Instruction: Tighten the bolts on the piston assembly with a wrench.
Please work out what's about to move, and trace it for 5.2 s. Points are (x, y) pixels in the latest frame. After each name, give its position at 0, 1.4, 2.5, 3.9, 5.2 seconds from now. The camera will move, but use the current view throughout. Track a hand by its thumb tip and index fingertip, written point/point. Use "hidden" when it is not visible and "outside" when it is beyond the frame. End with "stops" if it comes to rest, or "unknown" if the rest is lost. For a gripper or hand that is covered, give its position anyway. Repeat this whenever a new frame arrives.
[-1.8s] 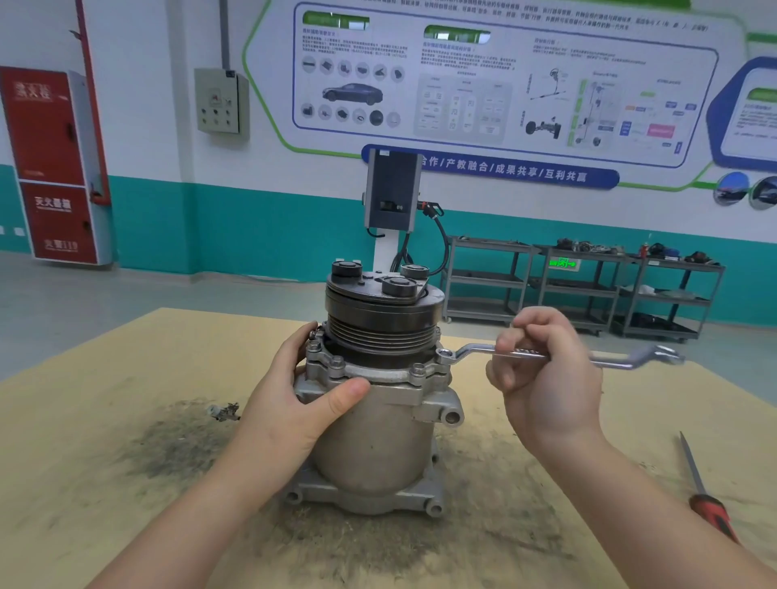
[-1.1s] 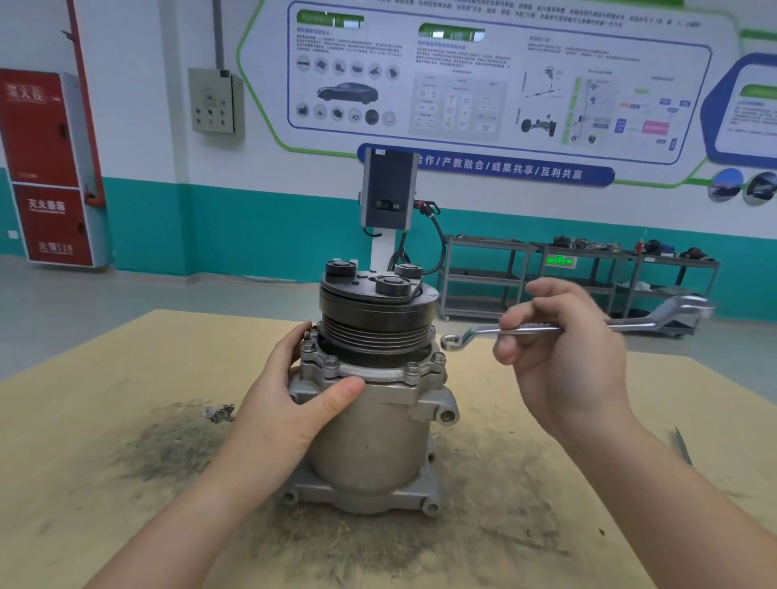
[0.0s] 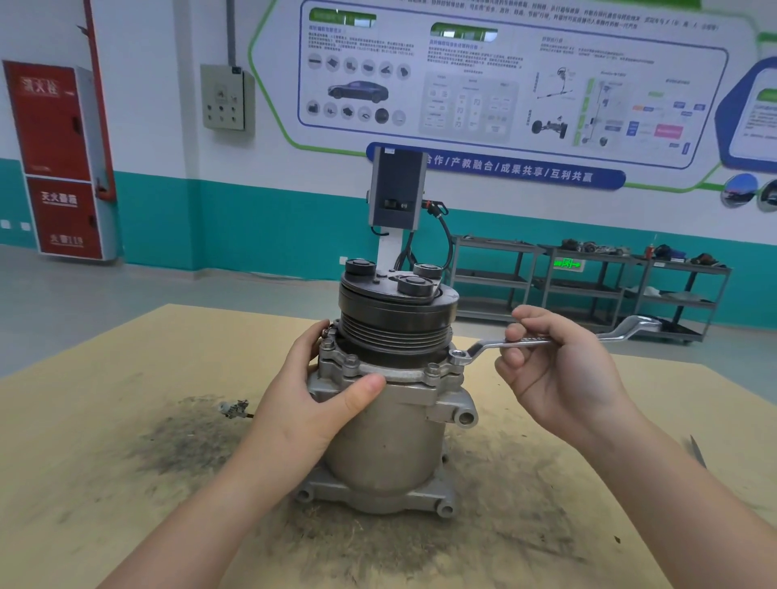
silver offset ring wrench: (556, 341) (565, 335) (544, 348) (588, 388) (589, 386)
left hand: (375, 382)/(346, 316) (374, 382)/(341, 322) (364, 374)/(340, 316) (381, 374)/(333, 331) (395, 397)/(344, 310)
right hand: (517, 324)/(514, 314) (535, 306)/(535, 305) (511, 324)/(507, 312) (560, 352)/(551, 336) (547, 348)/(551, 327)

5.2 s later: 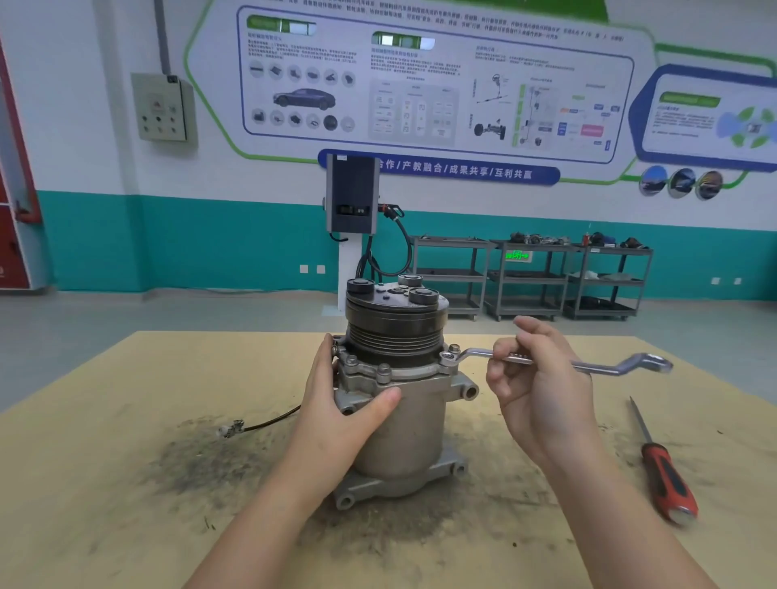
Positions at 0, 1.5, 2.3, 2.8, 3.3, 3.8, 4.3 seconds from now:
silver offset ring wrench: (550, 363) (548, 371) (577, 355) (574, 360) (555, 351) (559, 371) (550, 346)
metal piston compressor assembly with black pulley: (396, 391) (395, 390) (398, 391) (425, 390) (411, 395) (404, 393) (404, 390)
left hand: (403, 391)/(342, 321) (402, 389)/(343, 325) (406, 381)/(342, 308) (458, 371)/(363, 313) (364, 294)/(395, 315) (348, 307)/(384, 317) (374, 339)/(354, 309)
right hand: (516, 337)/(517, 319) (478, 341)/(519, 309) (559, 342)/(586, 328) (559, 341)/(568, 340) (553, 332)/(552, 330) (525, 346)/(523, 346) (538, 329)/(536, 332)

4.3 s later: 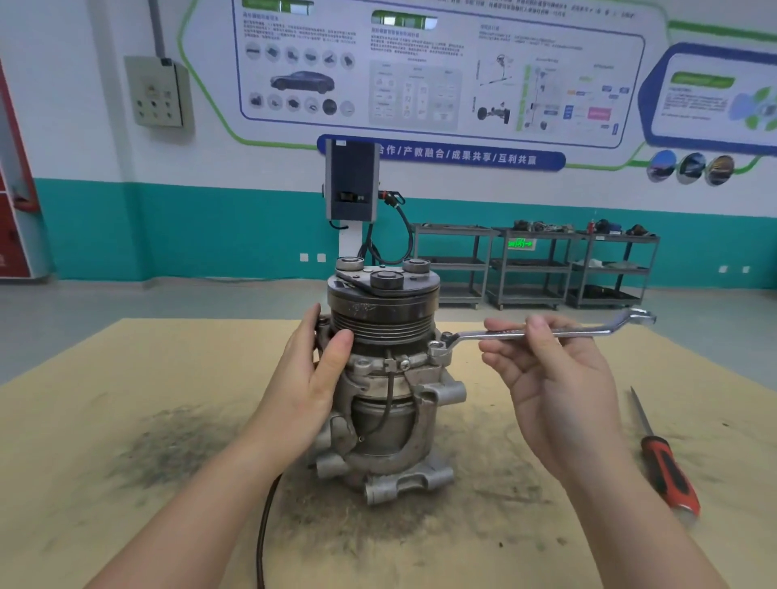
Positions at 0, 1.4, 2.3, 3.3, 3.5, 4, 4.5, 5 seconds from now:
silver offset ring wrench: (541, 333) (514, 308) (509, 329) (519, 339) (511, 331) (530, 355) (565, 323) (475, 324)
metal piston compressor assembly with black pulley: (384, 380) (378, 379) (375, 378) (376, 377) (375, 377) (375, 380) (343, 376) (328, 380)
left hand: (349, 325)/(333, 293) (314, 328)/(331, 307) (316, 328)/(331, 308) (314, 330)/(328, 311) (333, 359)/(319, 300) (370, 363)/(351, 301) (415, 343)/(281, 326) (361, 370)/(287, 302)
right hand: (529, 314)/(527, 318) (509, 292)/(505, 297) (490, 313)/(497, 302) (513, 328)/(508, 323) (500, 318)/(497, 319) (521, 337)/(506, 334) (564, 301)/(540, 307) (465, 312)/(461, 307)

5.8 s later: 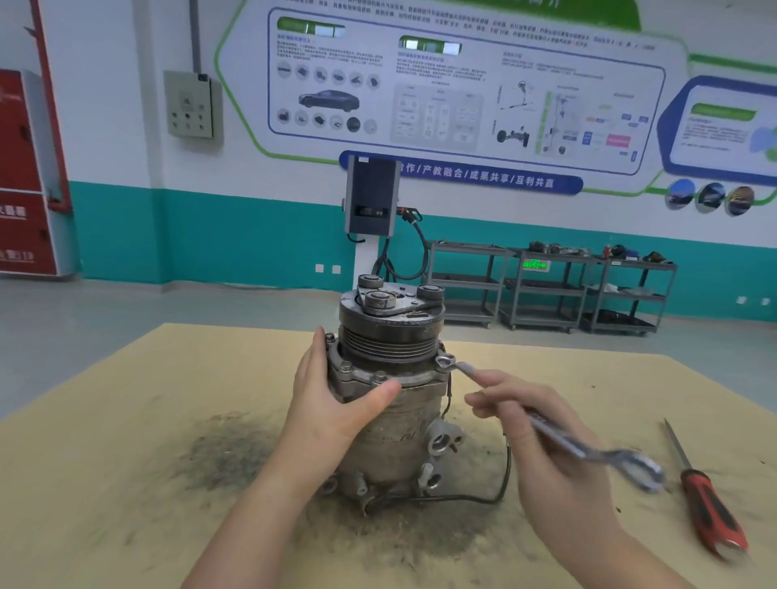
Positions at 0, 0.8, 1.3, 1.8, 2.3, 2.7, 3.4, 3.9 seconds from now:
silver offset ring wrench: (529, 418) (520, 328) (551, 364) (564, 341) (512, 347) (549, 398) (547, 341) (518, 350)
left hand: (400, 386)/(327, 318) (333, 336)/(331, 338) (327, 339)/(333, 337) (331, 340)/(335, 339) (331, 338)/(338, 332) (335, 340)/(327, 340) (330, 335)/(329, 336) (353, 351)/(348, 355)
right hand: (505, 396)/(478, 397) (517, 316)/(526, 302) (553, 343)/(540, 345) (553, 312)/(546, 313) (507, 336)/(512, 332) (529, 371)/(524, 355) (538, 332)/(536, 329) (515, 341)/(515, 334)

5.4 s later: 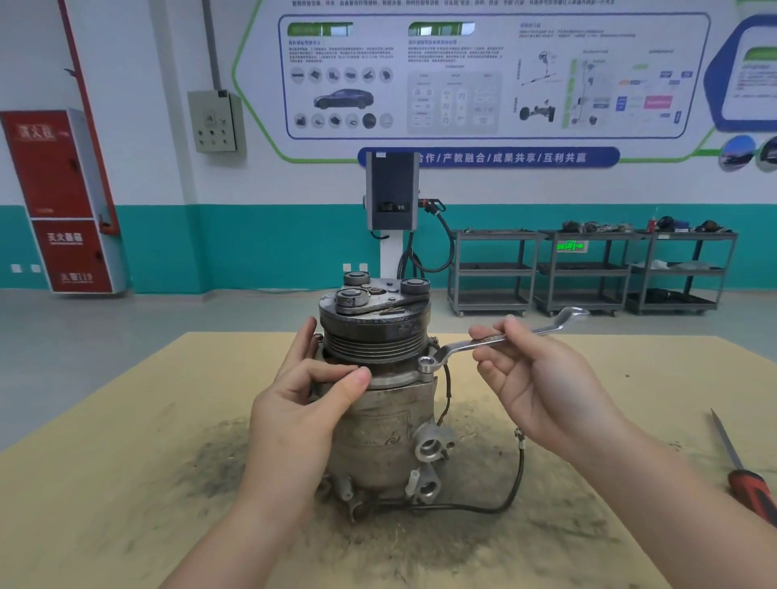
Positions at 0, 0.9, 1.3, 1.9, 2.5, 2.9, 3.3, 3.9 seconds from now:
silver offset ring wrench: (504, 338) (539, 343) (507, 338) (546, 324) (518, 330) (539, 345) (485, 411) (602, 299)
left hand: (364, 381)/(362, 381) (360, 383)/(360, 376) (356, 379)/(328, 341) (384, 394)/(334, 353) (378, 375)/(350, 343) (366, 381)/(339, 344) (367, 383)/(337, 346) (398, 388)/(333, 353)
right hand: (503, 318)/(495, 327) (524, 312)/(524, 314) (497, 316)/(493, 323) (537, 303)/(534, 304) (512, 307)/(488, 308) (524, 322)/(525, 324) (454, 382)/(441, 378) (565, 290)/(591, 267)

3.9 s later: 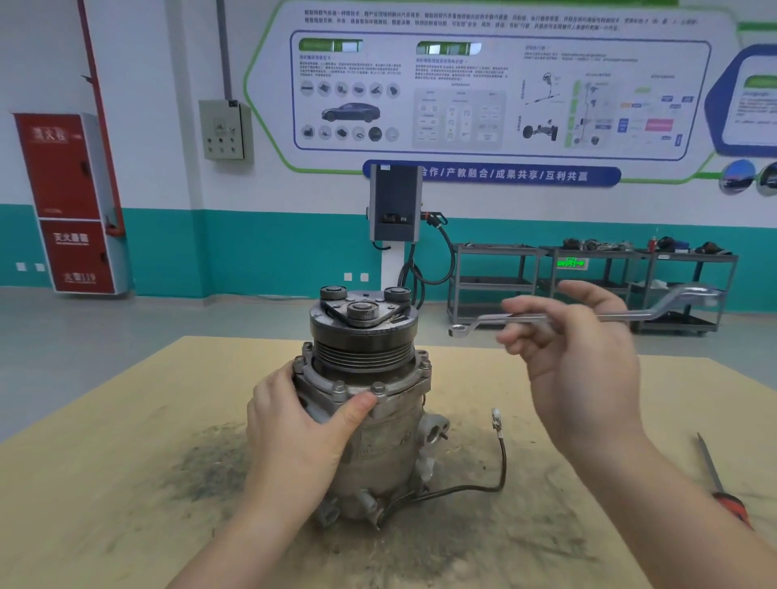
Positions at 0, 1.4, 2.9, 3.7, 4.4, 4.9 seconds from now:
silver offset ring wrench: (577, 318) (537, 361) (545, 406) (544, 389) (493, 453) (477, 457)
metal piston compressor assembly with black pulley: (363, 407) (376, 417) (362, 420) (360, 427) stops
left hand: (380, 398)/(321, 361) (383, 399)/(339, 344) (377, 398)/(338, 341) (317, 369)/(318, 351) (352, 429)/(319, 351) (365, 424)/(319, 352)
right hand: (543, 308)/(567, 288) (536, 342)/(531, 336) (553, 381)/(544, 389) (551, 373)/(541, 375) (470, 421)/(453, 406) (444, 417)/(417, 411)

